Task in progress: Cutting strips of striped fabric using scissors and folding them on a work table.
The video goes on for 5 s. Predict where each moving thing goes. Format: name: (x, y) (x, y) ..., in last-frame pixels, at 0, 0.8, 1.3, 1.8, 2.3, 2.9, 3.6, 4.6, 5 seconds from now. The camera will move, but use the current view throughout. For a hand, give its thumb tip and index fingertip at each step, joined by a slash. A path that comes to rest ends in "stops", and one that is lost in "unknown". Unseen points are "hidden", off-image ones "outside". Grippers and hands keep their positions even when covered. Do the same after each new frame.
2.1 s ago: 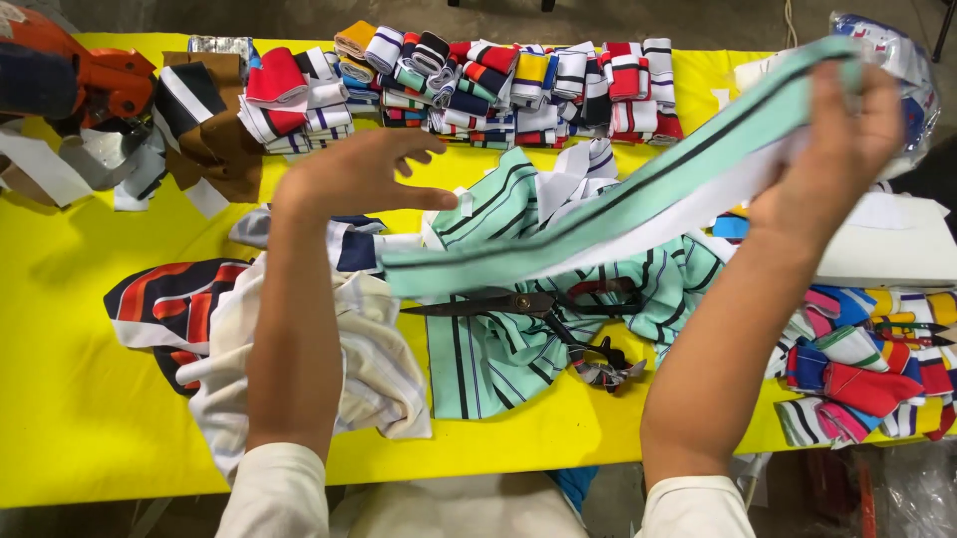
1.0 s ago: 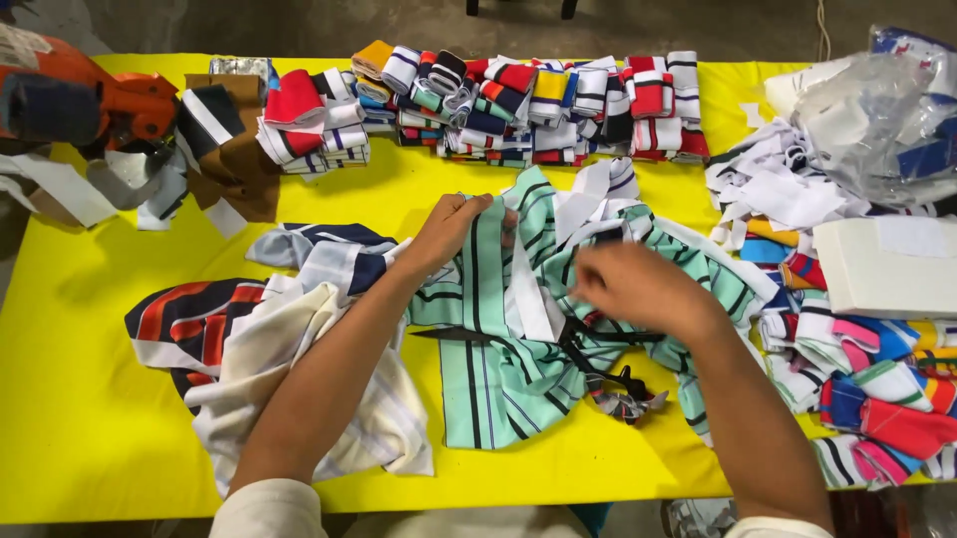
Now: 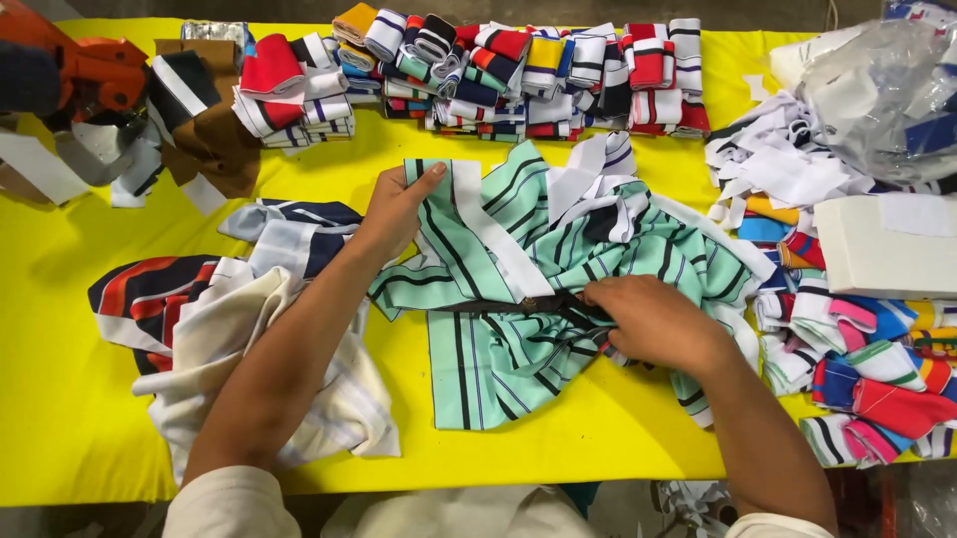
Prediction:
large black scissors: (550, 305) (599, 243) (547, 229) (491, 240) (478, 238) (479, 241) (487, 238) (451, 212) (447, 212)
mint green striped fabric strip: (456, 239) (445, 221) (422, 195) (386, 164) (395, 164) (430, 186) (439, 190) (414, 125) (408, 111)
left hand: (436, 173)/(442, 180) (407, 138)/(407, 138) (381, 106)/(405, 104) (325, 76)/(339, 58) (359, 93)/(381, 104) (433, 127)/(445, 128) (430, 125)/(441, 149) (351, 41)/(386, 58) (354, 63)/(375, 59)
right hand: (619, 332)/(595, 305) (715, 331)/(617, 276) (611, 320)/(548, 275) (561, 326)/(522, 299) (523, 340)/(511, 300) (499, 342)/(509, 300) (495, 356)/(504, 297) (464, 298)/(466, 281) (464, 306)/(468, 283)

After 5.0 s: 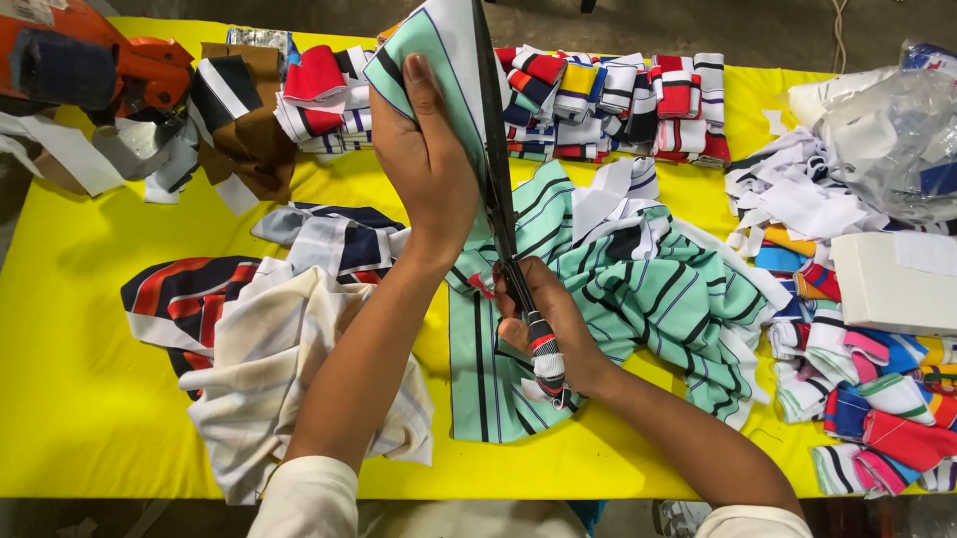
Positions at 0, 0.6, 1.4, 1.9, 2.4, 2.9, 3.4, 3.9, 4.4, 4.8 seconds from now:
large black scissors: (502, 227) (502, 228) (503, 232) (516, 229) (513, 227) (513, 228) (530, 228) (530, 226) (536, 226) (545, 225)
mint green striped fabric strip: (462, 127) (467, 126) (469, 125) (487, 142) (488, 140) (490, 137) (512, 151) (513, 152) (523, 158) (535, 166)
left hand: (419, 78)/(434, 75) (424, 79)/(444, 79) (429, 77)/(448, 77) (458, 85)/(468, 86) (455, 83)/(465, 85) (460, 79)/(470, 84) (488, 95)/(500, 80) (490, 96)/(501, 82) (505, 100)/(513, 107) (522, 110)/(525, 130)
right hand: (499, 318)/(499, 295) (495, 318)/(504, 303) (493, 312)/(512, 310) (509, 326)/(511, 304) (504, 322)/(513, 310) (501, 312)/(515, 314) (518, 320)/(518, 307) (512, 308)/(523, 306) (521, 320)/(521, 306) (520, 310)/(528, 310)

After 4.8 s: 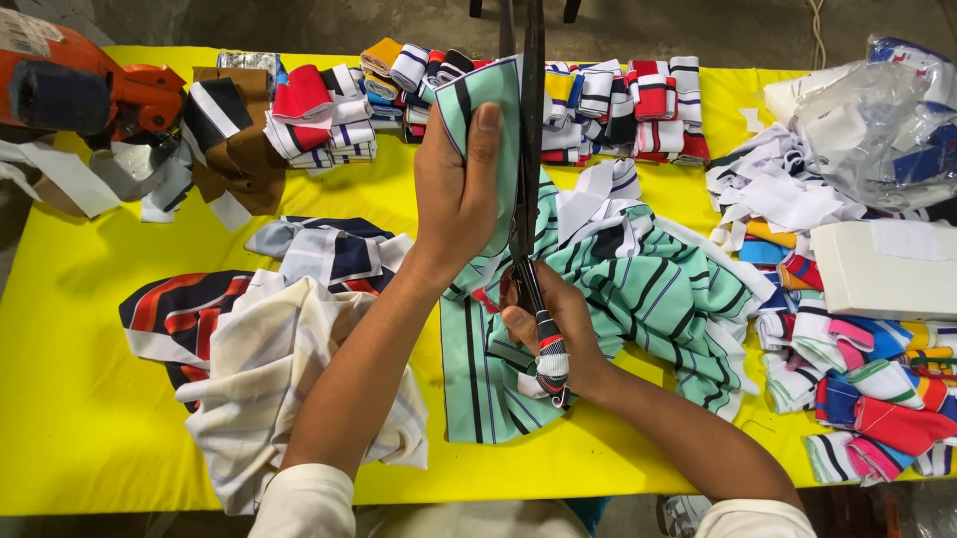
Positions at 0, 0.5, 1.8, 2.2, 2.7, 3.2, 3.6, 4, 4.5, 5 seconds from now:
large black scissors: (525, 224) (525, 223) (539, 219) (534, 219) (532, 221) (538, 221) (569, 219) (552, 315) (529, 329) (529, 329)
mint green striped fabric strip: (507, 167) (506, 174) (519, 179) (493, 183) (496, 182) (495, 186) (460, 195) (400, 187) (418, 214) (462, 274)
narrow white fabric strip: hidden hidden hidden hidden hidden hidden (490, 237) (490, 237) (490, 237) (541, 192)
left hand: (490, 115)/(496, 133) (492, 118)/(505, 131) (512, 132)/(518, 148) (490, 122)/(489, 155) (485, 128)/(504, 135) (482, 127)/(503, 130) (463, 97)/(471, 121) (363, 69)/(377, 61) (425, 177)/(438, 163) (531, 263)/(521, 205)
right hand: (504, 307)/(514, 307) (515, 316)/(514, 306) (521, 308)/(516, 298) (512, 306)/(527, 305) (496, 309)/(506, 300) (518, 310)/(521, 304) (550, 307)/(550, 277) (597, 382)/(607, 322) (529, 266)/(530, 220) (582, 171)/(572, 161)

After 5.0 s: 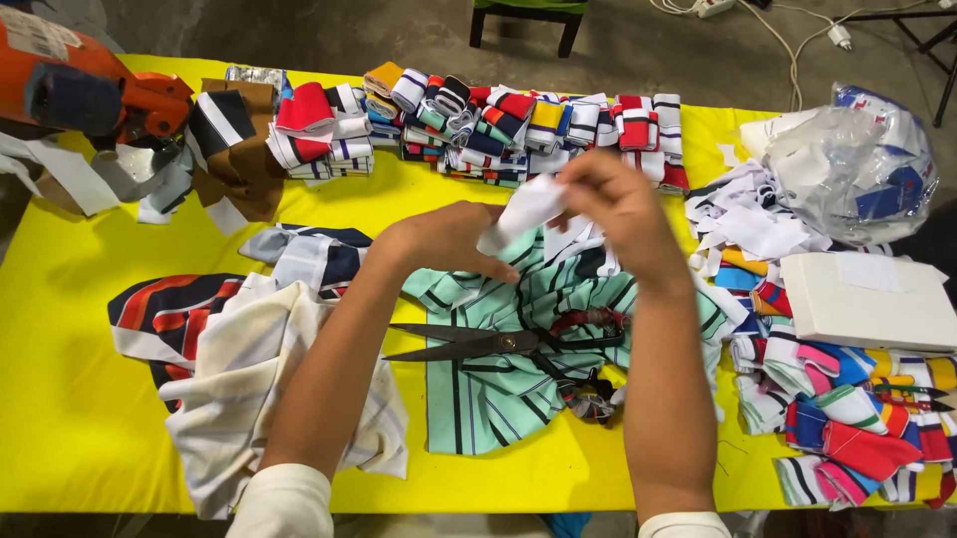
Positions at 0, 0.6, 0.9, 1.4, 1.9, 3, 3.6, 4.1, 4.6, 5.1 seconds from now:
narrow white fabric strip: (523, 212) (540, 220) (551, 195) (648, 185) (597, 187) (567, 195) (534, 203) (574, 205) (564, 186) (574, 172)
left hand: (514, 280)/(507, 225) (542, 216)/(542, 212) (555, 211)/(556, 188) (521, 241)/(529, 237) (569, 280)/(570, 201) (550, 185)/(540, 184) (529, 192)/(515, 165) (543, 225)/(539, 198) (552, 219)/(574, 207) (540, 212)/(561, 201)
right hand: (563, 195)/(553, 186) (557, 245)/(574, 150) (538, 203)/(533, 194) (817, 142)/(826, 133) (630, 169)/(625, 148) (564, 197)/(559, 168) (527, 239)/(534, 152) (573, 192)/(556, 168) (556, 168)/(545, 165) (535, 185)/(532, 188)

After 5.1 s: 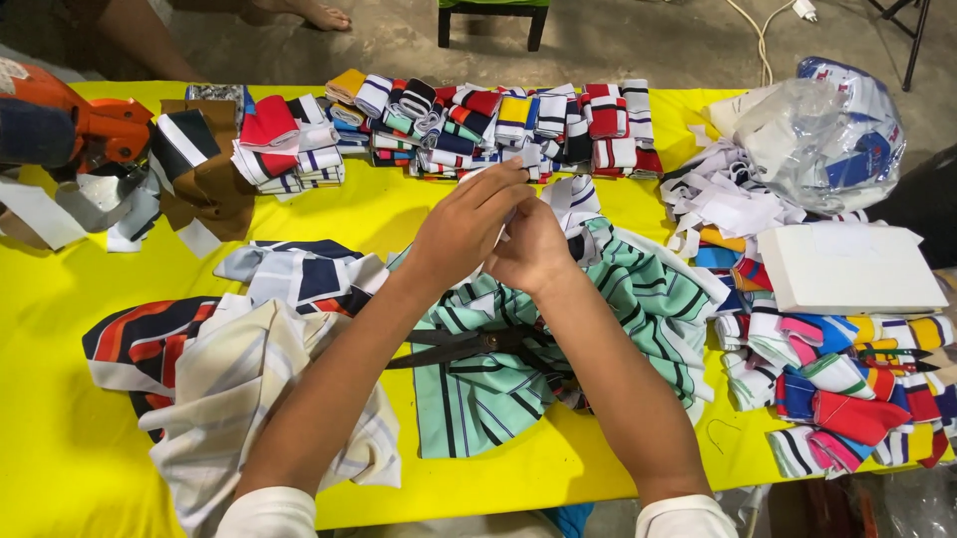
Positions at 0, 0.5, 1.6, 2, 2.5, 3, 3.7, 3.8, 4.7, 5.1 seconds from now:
mint green striped fabric strip: (404, 260) (404, 260) (450, 263) (450, 263) (470, 226) (602, 171) (507, 240) (507, 226) (545, 189) (488, 222)
narrow white fabric strip: (523, 164) (569, 165) (712, 165) (708, 208) stops
left hand: (513, 206)/(533, 194) (545, 243)/(532, 186) (472, 253)/(472, 216) (468, 260)/(446, 234) (489, 211)/(493, 194) (510, 252)/(514, 240) (504, 219)/(512, 215) (495, 213)/(504, 209) (427, 246)/(430, 258) (483, 195)/(487, 238)
right hand: (506, 180)/(502, 182) (591, 156)/(579, 163) (730, 206)/(727, 165) (693, 209)/(716, 210) (485, 229)/(498, 209) (656, 143)/(691, 106) (506, 241)/(486, 207) (524, 229)/(516, 233) (673, 134)/(675, 133) (576, 185)/(571, 157)

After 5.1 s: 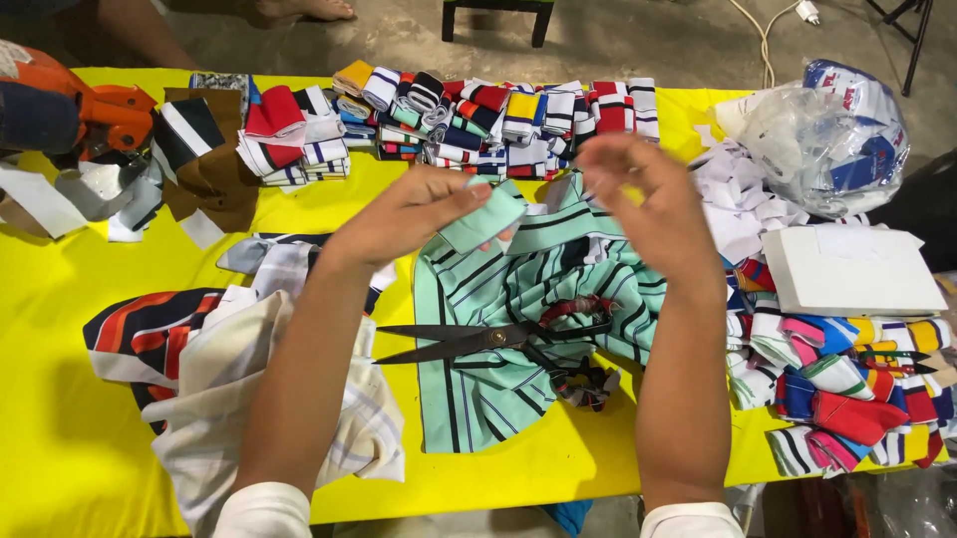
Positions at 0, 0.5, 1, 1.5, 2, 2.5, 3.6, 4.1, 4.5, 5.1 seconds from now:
mint green striped fabric strip: (501, 217) (524, 202) (515, 230) (515, 210) (560, 202) (598, 195) (443, 328) stops
white and navy fabric piece: (571, 203) (571, 203) (571, 203) (571, 203) (571, 203) (571, 203) (571, 203) (587, 174) (698, 156) (566, 256)
left hand: (494, 190)/(497, 233) (486, 229)/(493, 231) (528, 227)/(536, 196) (515, 203)/(514, 197) (539, 258)/(533, 235) (443, 263)/(430, 254) (423, 252)/(434, 226) (500, 284)/(496, 231) (488, 301)/(497, 279) (547, 265)/(546, 243)
right hand: (586, 181)/(581, 154) (566, 175)/(560, 175) (542, 201)/(526, 204) (548, 202)/(530, 199) (595, 167)/(591, 162) (787, 130)/(789, 132) (543, 211)/(556, 171) (632, 153)/(611, 145) (729, 142)/(750, 119) (560, 211)/(552, 184)

